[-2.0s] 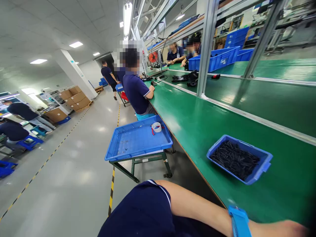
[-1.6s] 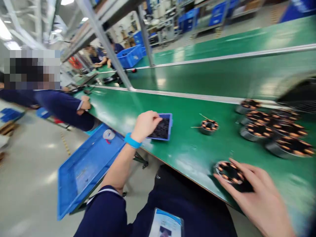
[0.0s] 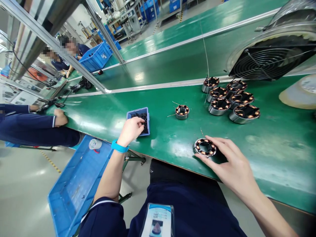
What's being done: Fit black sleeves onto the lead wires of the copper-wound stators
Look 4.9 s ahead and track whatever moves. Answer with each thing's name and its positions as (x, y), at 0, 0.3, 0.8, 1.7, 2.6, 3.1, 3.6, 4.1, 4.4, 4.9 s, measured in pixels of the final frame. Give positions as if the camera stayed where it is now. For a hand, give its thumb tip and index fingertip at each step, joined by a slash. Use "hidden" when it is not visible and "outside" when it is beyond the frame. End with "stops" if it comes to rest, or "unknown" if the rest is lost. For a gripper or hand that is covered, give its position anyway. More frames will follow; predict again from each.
small black sleeves: hidden (142, 123) (185, 142) (188, 139) (194, 142) stops
left hand: (142, 126)/(145, 124) (141, 124)/(143, 125) (184, 142)/(183, 143) (187, 140)/(188, 142) (196, 144)/(194, 145) (196, 138)/(189, 139) (199, 141)/(191, 141) (195, 140)/(189, 140) (198, 142)/(191, 142) (194, 141)/(189, 142)

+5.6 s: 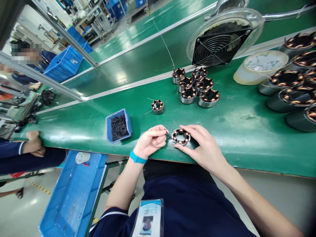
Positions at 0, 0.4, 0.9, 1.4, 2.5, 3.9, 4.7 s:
small black sleeves: (167, 133) (165, 124) (165, 123) (166, 125) (170, 126) hidden (177, 123)
left hand: (167, 132)/(164, 133) (167, 125)/(164, 126) (167, 124)/(165, 125) (168, 125)/(166, 126) (167, 117)/(165, 117) unknown
right hand: (177, 143)/(178, 126) (176, 144)/(179, 126) (176, 144)/(179, 127) (177, 143)/(179, 127) (177, 143)/(178, 126) (168, 146)/(176, 124) (176, 143)/(178, 127)

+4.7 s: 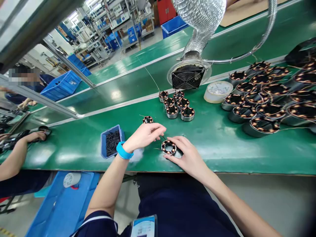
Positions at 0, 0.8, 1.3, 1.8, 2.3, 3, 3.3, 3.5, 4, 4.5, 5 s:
copper-wound stator: (169, 148) (169, 148) (169, 147) (169, 148) (169, 148) (169, 147) (169, 147) (172, 138) (176, 121) stops
copper-wound stator: (148, 120) (148, 120) (148, 120) (148, 120) (148, 120) (148, 120) (148, 120) (148, 120) (148, 122) (160, 142) (163, 142)
small black sleeves: (164, 136) (166, 139) (159, 141) (161, 143) (164, 146) (162, 146) hidden hidden hidden hidden hidden
left hand: (166, 130)/(167, 133) (169, 137)/(167, 142) (159, 139)/(156, 145) (161, 140)/(158, 146) (167, 145)/(164, 150) (163, 142)/(162, 153) (155, 138)/(159, 150) (152, 140)/(152, 149) (149, 127)/(150, 123) (169, 144)/(164, 137) (154, 138)/(152, 135)

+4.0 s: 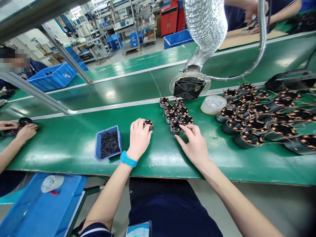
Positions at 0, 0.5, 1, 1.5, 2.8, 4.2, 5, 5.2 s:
copper-wound stator: (148, 125) (161, 146) (162, 147) (166, 151) (165, 150) (164, 153) stops
left hand: (149, 131)/(150, 126) (170, 149)/(165, 142) (155, 142)/(151, 139) (160, 145)/(160, 150) (154, 142)/(152, 141) (158, 152)/(154, 160) (117, 143)/(117, 141) (114, 142)/(116, 140)
right hand: (178, 134)/(179, 126) (171, 150)/(168, 141) (160, 153)/(160, 136) (161, 154)/(163, 142) (160, 154)/(163, 144) (159, 158)/(161, 147) (159, 158)/(163, 148) (159, 158)/(163, 148)

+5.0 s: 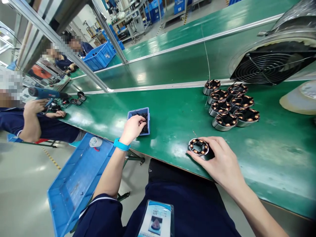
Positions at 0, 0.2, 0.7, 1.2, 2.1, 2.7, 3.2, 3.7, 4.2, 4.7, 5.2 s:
small black sleeves: hidden hidden (142, 119) (141, 121) (184, 141) (188, 143) (185, 131) (191, 136) (193, 128) (195, 130) (195, 131)
left hand: (145, 123)/(146, 122) (143, 122)/(145, 121) (141, 121)/(143, 120) (141, 121)/(141, 123) (183, 141)/(183, 140) (188, 144)/(189, 142) (184, 132)/(182, 125) (191, 136)/(194, 128) (193, 126)/(191, 118) (196, 128)/(198, 122) (201, 130)/(202, 123)

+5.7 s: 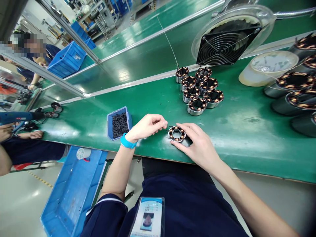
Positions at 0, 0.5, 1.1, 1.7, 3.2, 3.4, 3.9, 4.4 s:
copper-wound stator: (177, 135) (176, 134) (176, 135) (176, 135) (220, 112) stops
copper-wound stator: hidden hidden hidden hidden (208, 145) (183, 146) (180, 143) (180, 143)
small black sleeves: (167, 126) (163, 129) (166, 135) (169, 134) hidden hidden hidden hidden
left hand: (173, 122)/(167, 129) (165, 124)/(161, 135) (166, 129)/(165, 136) (169, 131)/(171, 141) (177, 137)/(179, 138) (184, 137)/(186, 136) (175, 133)/(171, 140) (176, 134)/(173, 130)
right hand: (173, 140)/(174, 124) (173, 139)/(173, 124) (173, 139)/(173, 125) (174, 140)/(172, 126) (213, 159)/(200, 150) (192, 156)/(190, 143) (175, 148)/(178, 135) (175, 146)/(176, 134)

